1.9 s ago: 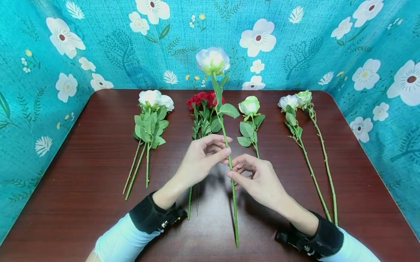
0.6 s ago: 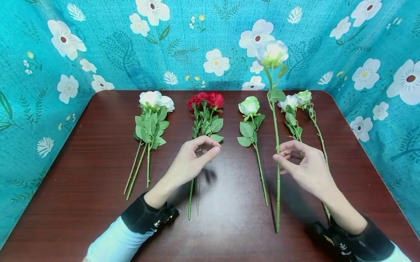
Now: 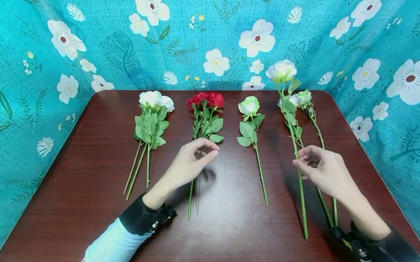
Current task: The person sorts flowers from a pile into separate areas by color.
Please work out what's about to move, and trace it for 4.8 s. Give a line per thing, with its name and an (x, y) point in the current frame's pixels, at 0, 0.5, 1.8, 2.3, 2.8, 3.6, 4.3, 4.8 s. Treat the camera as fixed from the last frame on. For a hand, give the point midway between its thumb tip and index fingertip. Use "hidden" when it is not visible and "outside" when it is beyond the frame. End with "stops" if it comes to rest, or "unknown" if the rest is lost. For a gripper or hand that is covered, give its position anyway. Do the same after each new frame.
pale blue-white rose: (292, 135) (303, 138) (306, 145) (313, 145) stops
pale green rose: (322, 143) (322, 143) (322, 143) (322, 143) (322, 143) (322, 143) (322, 143) (336, 149)
right hand: (290, 161) (304, 163) (306, 171) (312, 171) (314, 172) (317, 173) (333, 166) (338, 172)

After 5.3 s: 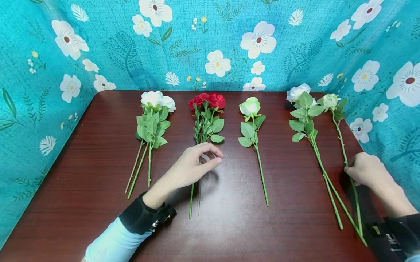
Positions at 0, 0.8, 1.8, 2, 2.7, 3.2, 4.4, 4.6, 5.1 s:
pale green rose: (340, 148) (346, 146) (316, 135) (308, 134) (275, 128) (258, 127) (225, 139) stops
left hand: (217, 160) (217, 160) (219, 161) (220, 160) (226, 155) (228, 151) (225, 148) (226, 146) (225, 144)

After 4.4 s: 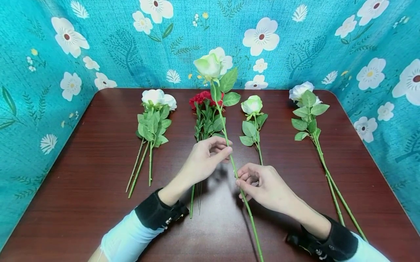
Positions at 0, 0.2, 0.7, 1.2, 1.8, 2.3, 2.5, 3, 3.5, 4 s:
pale green rose: (226, 138) (226, 137) (226, 137) (227, 137) (229, 137) (230, 137) (236, 137) (258, 133) (261, 139) (262, 149)
left hand: (226, 147) (227, 146) (226, 143) (227, 145) (229, 147) (228, 147) (227, 146) (228, 152) (228, 156) (228, 157)
right hand: (231, 181) (228, 181) (225, 182) (225, 176) (227, 178) (228, 177) (233, 174) (251, 160) (256, 157) (256, 157)

